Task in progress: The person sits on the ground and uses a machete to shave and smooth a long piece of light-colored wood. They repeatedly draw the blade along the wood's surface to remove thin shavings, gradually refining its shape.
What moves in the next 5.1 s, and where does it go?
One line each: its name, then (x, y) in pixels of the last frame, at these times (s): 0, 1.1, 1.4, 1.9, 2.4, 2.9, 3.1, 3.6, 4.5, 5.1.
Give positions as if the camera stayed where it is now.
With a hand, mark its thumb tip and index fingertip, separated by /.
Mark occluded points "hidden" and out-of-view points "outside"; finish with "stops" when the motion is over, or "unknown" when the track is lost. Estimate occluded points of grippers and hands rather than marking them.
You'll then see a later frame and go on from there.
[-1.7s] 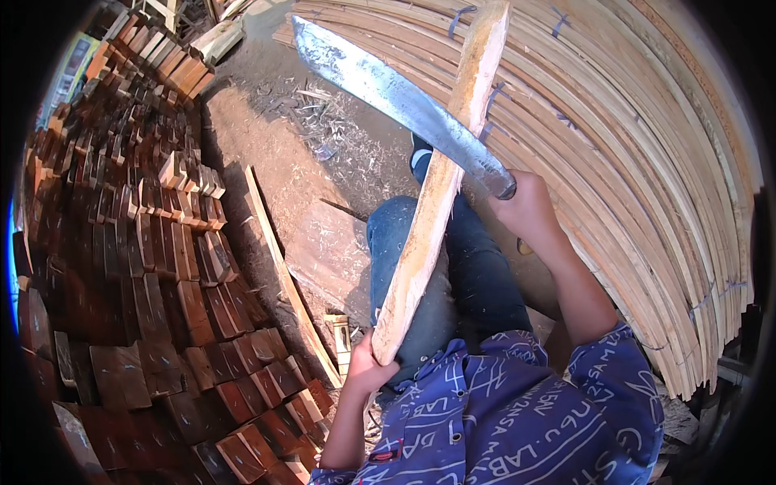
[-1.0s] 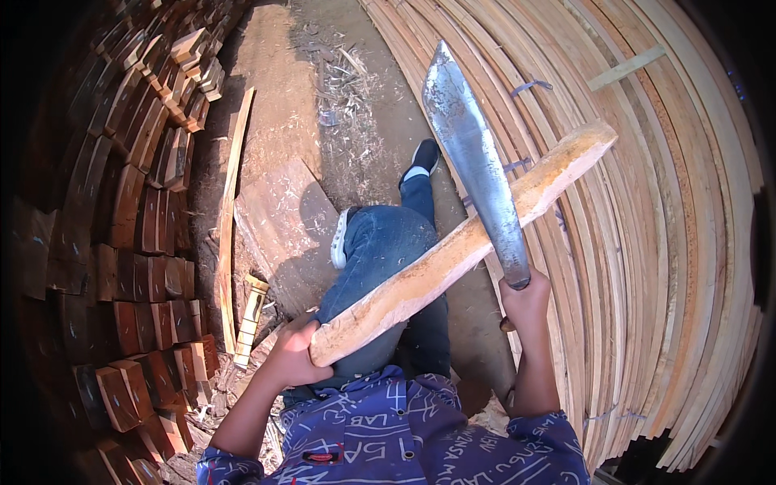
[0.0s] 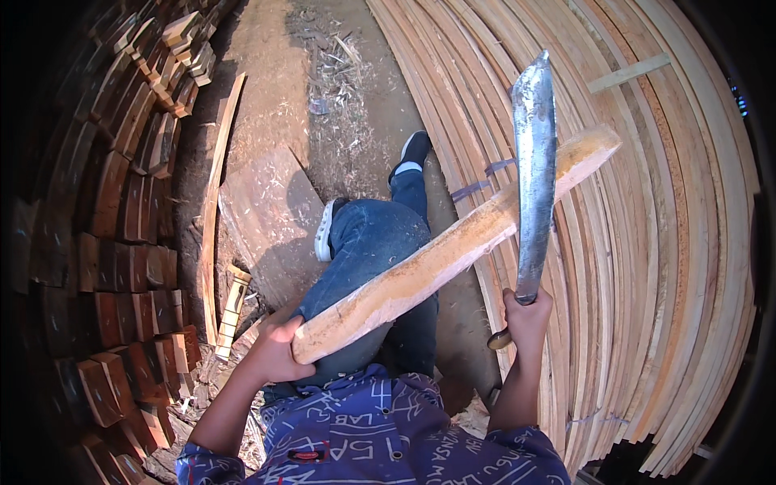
steel machete with wooden handle: (536, 204) (522, 216) (498, 212) (514, 196) (551, 201) (571, 206) (456, 225) (501, 210) (425, 225) (507, 193)
right hand: (506, 293)/(510, 297) (496, 302)/(501, 307) (489, 302)/(493, 302) (499, 292)/(502, 292) (501, 287)/(507, 296) (502, 287)/(507, 297) (470, 313)/(476, 305) (479, 299)/(483, 304) (467, 308)/(471, 301) (484, 288)/(492, 296)

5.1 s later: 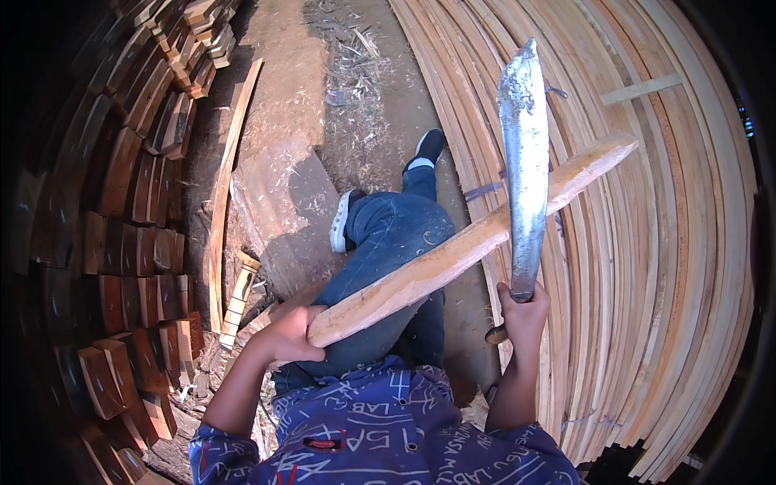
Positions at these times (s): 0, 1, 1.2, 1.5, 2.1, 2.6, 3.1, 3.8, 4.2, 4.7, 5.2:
steel machete with wooden handle: (529, 198) (573, 206) (466, 220) (569, 203) (490, 212) (490, 214) (443, 224) (491, 197) (524, 201) (450, 210) (513, 204)
long light-colored piece of wood: (474, 242) (472, 244) (472, 242) (472, 244) (470, 245) (473, 243) (474, 243) (466, 226) (465, 221) (467, 214) (464, 211)
left hand: (322, 358)/(334, 325) (321, 357)/(334, 324) (322, 353)/(333, 324) (321, 354)/(334, 322) (318, 354)/(333, 325) (317, 353)/(331, 324) (320, 356)/(334, 326) (325, 347)/(321, 320) (328, 343)/(321, 313) stops
right hand: (502, 286)/(509, 294) (514, 281)/(524, 294) (475, 301)/(484, 304) (509, 285)/(515, 292) (478, 299)/(484, 294) (479, 303)/(486, 299) (476, 312)/(482, 310) (506, 291)/(511, 288) (506, 288)/(510, 286) (483, 293)/(491, 287) (492, 291)/(500, 286)

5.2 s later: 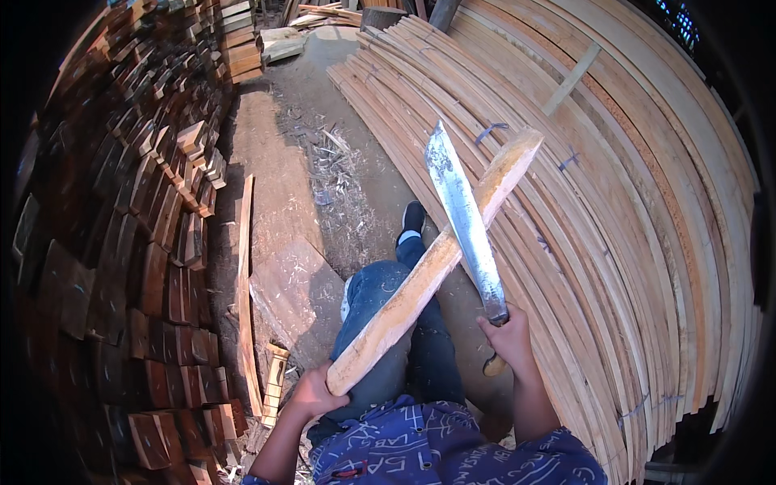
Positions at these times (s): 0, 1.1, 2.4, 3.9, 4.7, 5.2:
steel machete with wooden handle: (474, 241) (513, 223) (464, 234) (503, 242) (381, 323) (497, 301)
long light-colored piece of wood: (438, 262) (449, 277) (447, 277) (453, 274) (446, 269) (398, 242)
left hand: (347, 397)/(337, 373) (349, 400)/(340, 378) (355, 400)/(343, 376) (354, 398)/(347, 377) (348, 396)/(348, 373) (337, 385)/(333, 362)
right hand: (481, 319)/(488, 313) (490, 308)/(495, 305) (488, 310)/(494, 302) (495, 328)/(500, 320) (440, 370)/(447, 363) (470, 375)/(479, 369)

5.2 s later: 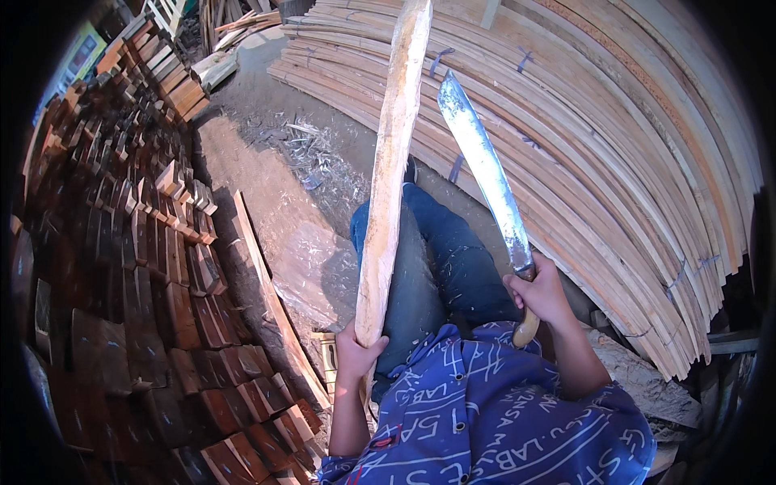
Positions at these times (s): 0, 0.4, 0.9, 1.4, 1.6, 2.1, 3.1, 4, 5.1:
steel machete with wooden handle: (500, 196) (478, 221) (427, 213) (397, 237) (390, 223) (446, 234) (476, 249) (458, 217) (389, 219)
long light-colored piece of wood: (388, 182) (392, 184) (345, 195) (332, 189) (321, 186) (367, 179) (376, 180) (390, 170) (425, 173)
left hand: (385, 339)/(373, 319) (383, 351)/(372, 328) (366, 345)/(351, 324) (362, 339)/(351, 330) (362, 336)/(349, 332) (371, 332)/(358, 316) (373, 334)/(358, 316) (380, 327)/(362, 313) (397, 318)/(368, 310)
right hand: (504, 276)/(510, 268) (495, 280)/(499, 276) (441, 258)/(448, 255) (423, 284)/(425, 279) (402, 281)/(404, 279) (463, 285)/(464, 275) (508, 297)/(520, 287) (484, 271)/(489, 265) (475, 226)/(475, 206)

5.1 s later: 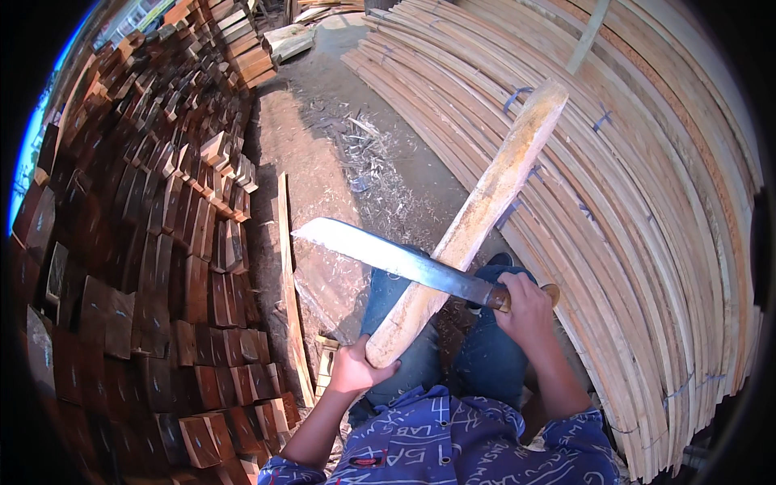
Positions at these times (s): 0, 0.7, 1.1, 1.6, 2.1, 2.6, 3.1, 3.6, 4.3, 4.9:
steel machete with wooden handle: (420, 269) (423, 247) (420, 272) (408, 254) (469, 204) (450, 238) (448, 265) (424, 262) (499, 231) (446, 302)
long light-colored piece of wood: (470, 227) (476, 227) (463, 224) (451, 218) (449, 227) (463, 226) (460, 244) (471, 260) (490, 267) (484, 263)
left hand: (398, 363)/(374, 345) (395, 368)/(377, 345) (387, 368)/(375, 346) (387, 365)/(369, 343) (394, 364)/(368, 350) (400, 363)/(375, 346) (385, 372)/(388, 366) (377, 381)/(373, 367) (377, 393)/(370, 364) (376, 388)/(362, 372)
right hand: (502, 301)/(509, 283) (496, 281)/(514, 274) (509, 263)/(516, 257) (486, 287)/(498, 279) (533, 257)/(540, 255) (476, 311)/(486, 316) (446, 347)/(457, 353) (466, 333)/(485, 332) (548, 300)/(555, 296) (523, 316)/(533, 313)

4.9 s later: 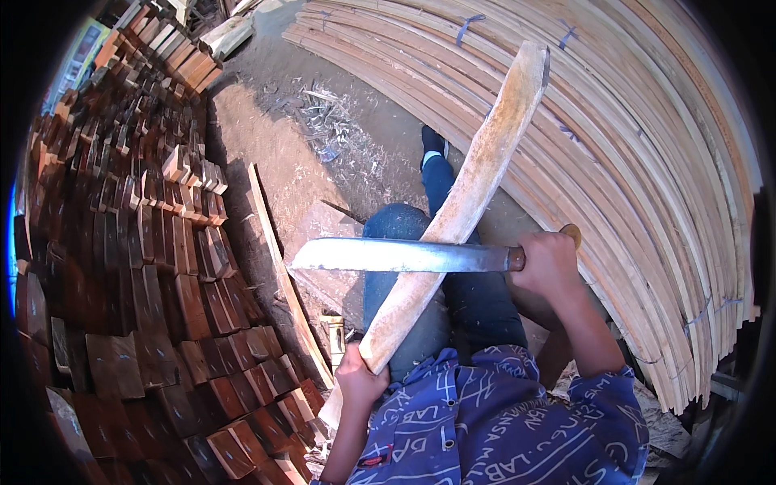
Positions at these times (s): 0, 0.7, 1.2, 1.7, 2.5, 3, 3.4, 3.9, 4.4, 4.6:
steel machete with wooden handle: (430, 257) (369, 273) (428, 194) (493, 186) (479, 182) (526, 163) (531, 172) (534, 166) (513, 174) (537, 144)
long light-colored piece of wood: (466, 206) (465, 198) (477, 201) (482, 231) (478, 217) (481, 213) (484, 212) (485, 218) (482, 209) (483, 204)
right hand: (518, 258)/(528, 253) (468, 292)/(475, 285) (467, 292)/(472, 298) (505, 276)/(512, 282) (501, 281)/(509, 280) (522, 267)/(529, 272) (529, 269)/(539, 280) (535, 260)/(545, 271) (526, 271)/(537, 278) (523, 257)/(533, 264)

